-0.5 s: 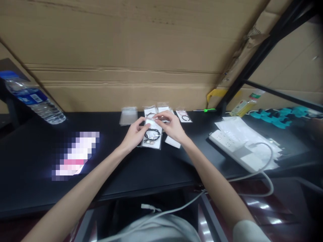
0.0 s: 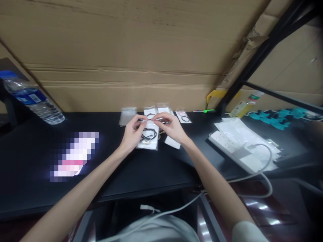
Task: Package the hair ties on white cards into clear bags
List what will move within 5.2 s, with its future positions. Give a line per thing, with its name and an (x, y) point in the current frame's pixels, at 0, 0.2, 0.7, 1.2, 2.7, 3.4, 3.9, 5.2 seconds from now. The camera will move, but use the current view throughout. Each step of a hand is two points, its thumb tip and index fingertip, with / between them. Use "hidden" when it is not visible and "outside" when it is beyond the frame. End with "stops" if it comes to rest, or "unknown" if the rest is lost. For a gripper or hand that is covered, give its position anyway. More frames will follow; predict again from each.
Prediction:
bagged black hair tie on white card: (148, 134) (149, 134) (152, 134) (152, 135) (141, 123) (151, 112) (165, 105) (162, 112)
left hand: (148, 122)/(148, 121) (147, 121)/(147, 120) (147, 123)/(147, 120) (147, 124)/(146, 121) (139, 114)/(139, 117) (133, 108)/(138, 114) (138, 115)/(138, 118) (134, 124)/(130, 123)
right hand: (154, 122)/(152, 121) (156, 121)/(152, 121) (156, 121)/(152, 121) (155, 124)/(153, 122) (160, 118)/(161, 115) (161, 116)/(166, 115) (171, 108)/(174, 108) (170, 112)/(169, 111)

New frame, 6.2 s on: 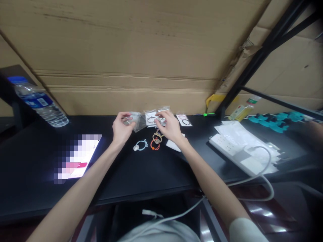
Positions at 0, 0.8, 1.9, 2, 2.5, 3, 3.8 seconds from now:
clear plastic bag: (135, 121) (144, 121) (143, 126) (143, 126) (144, 127) (144, 127) (142, 125)
left hand: (135, 122)/(131, 116) (142, 124)/(142, 119) (150, 131)/(144, 119) (149, 131)/(144, 119) (150, 133)/(144, 121) (145, 130)/(144, 122) (144, 128)/(142, 121)
right hand: (156, 120)/(154, 117) (157, 121)/(155, 120) (149, 124)/(148, 123) (148, 125)/(148, 124) (149, 123)/(146, 126) (150, 120)/(146, 126) (149, 125)/(149, 126)

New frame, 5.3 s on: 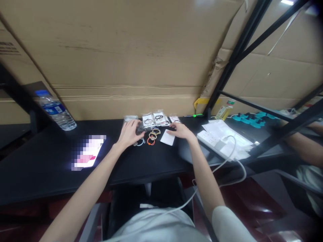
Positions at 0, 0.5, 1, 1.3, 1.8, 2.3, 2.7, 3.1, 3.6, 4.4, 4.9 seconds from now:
white card: (168, 137) (168, 135) (155, 114) (151, 118) (151, 121) (147, 124) (147, 127) (147, 128) (144, 128) stops
right hand: (167, 130)/(168, 126) (172, 132)/(175, 128) (163, 112)/(164, 107) (158, 116)/(160, 108) (159, 119)/(159, 111) (154, 123)/(155, 115) (151, 126)/(151, 119) (148, 128)/(150, 125) (144, 128)/(146, 123) (144, 129)/(147, 122) (148, 129)/(147, 121)

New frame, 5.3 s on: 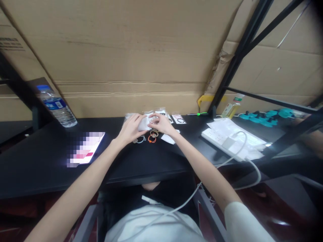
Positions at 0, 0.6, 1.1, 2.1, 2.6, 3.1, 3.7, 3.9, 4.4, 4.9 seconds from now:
clear plastic bag: (144, 123) (140, 121) (141, 121) (143, 124) (144, 125) (146, 126) (148, 128) (148, 128) (147, 133) (147, 132)
white card: (144, 123) (139, 121) (140, 122) (142, 124) (144, 126) (145, 127) (148, 129) (148, 129) (147, 133) (146, 133)
beige hair tie with round charm: (154, 134) (153, 134) (154, 118) (148, 122) (146, 126) (147, 126) (149, 128) (148, 128) (149, 132) (149, 131)
left hand: (147, 130)/(148, 118) (144, 126)/(142, 114) (145, 127)/(142, 116) (149, 130)/(144, 118) (150, 131)/(146, 119) (152, 133)/(149, 119) (155, 136)/(151, 121) (154, 135)/(151, 120) (147, 119)/(150, 124) (147, 118)/(157, 131)
right hand: (148, 126)/(148, 118) (155, 138)/(152, 135) (157, 118)/(157, 117) (154, 120)/(151, 118) (153, 123)/(151, 123) (153, 127)/(148, 127) (154, 126)/(153, 127) (152, 129)/(151, 128) (154, 127)/(152, 125) (152, 123)/(150, 124)

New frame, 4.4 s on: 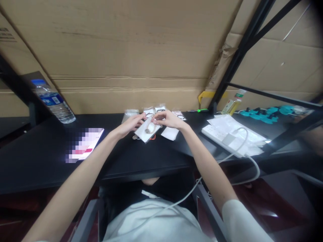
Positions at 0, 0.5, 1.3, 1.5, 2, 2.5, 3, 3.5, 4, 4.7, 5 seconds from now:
clear plastic bag: (147, 129) (147, 128) (144, 123) (144, 124) (142, 124) (141, 124) (141, 125) (141, 125) stops
white card: (147, 130) (146, 129) (144, 124) (144, 125) (142, 125) (141, 125) (141, 126) (140, 125) stops
beige hair tie with round charm: (149, 128) (149, 127) (145, 126) (144, 127) (143, 127) (142, 127) (142, 128) (141, 128) (141, 126) stops
left hand: (147, 115)/(149, 121) (147, 114)/(157, 127) (145, 112)/(154, 121) (146, 114)/(154, 124) (144, 113)/(152, 124) (143, 112)/(153, 123) (144, 112)/(154, 123) (143, 112)/(150, 125) (142, 111)/(153, 121) (141, 110)/(151, 119) (139, 108)/(151, 116)
right hand: (154, 123)/(152, 122) (152, 119)/(149, 120) (151, 116)/(153, 116) (152, 118)/(153, 118) (151, 123)/(150, 120) (146, 125)/(144, 124) (145, 124)/(142, 125) (143, 124)/(142, 127) (142, 122)/(142, 126) (142, 122)/(141, 121) (140, 121)/(139, 118)

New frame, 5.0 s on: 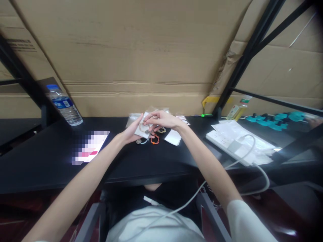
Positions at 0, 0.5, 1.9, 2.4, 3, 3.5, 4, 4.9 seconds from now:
clear plastic bag: (144, 126) (146, 126) (151, 126) (147, 126) (148, 130) (147, 123) (148, 116) (165, 115)
white card: (144, 127) (146, 126) (151, 127) (147, 127) (147, 132) (147, 123) (148, 116) (165, 115)
beige hair tie with round charm: (144, 128) (146, 128) (151, 130) (148, 129) (148, 132) (147, 126) (149, 118) (165, 116)
left hand: (144, 113)/(155, 121) (145, 112)/(157, 121) (153, 121)/(154, 126) (146, 118)/(146, 117) (150, 121)/(150, 120) (145, 117)/(144, 115) (139, 112)/(140, 111) (136, 126)/(131, 123)
right hand: (144, 125)/(143, 122) (148, 121)/(147, 120) (156, 116)/(157, 112) (155, 116)/(151, 116) (152, 123)/(150, 123) (159, 118)/(157, 118) (156, 121)/(156, 119) (173, 117)/(168, 115)

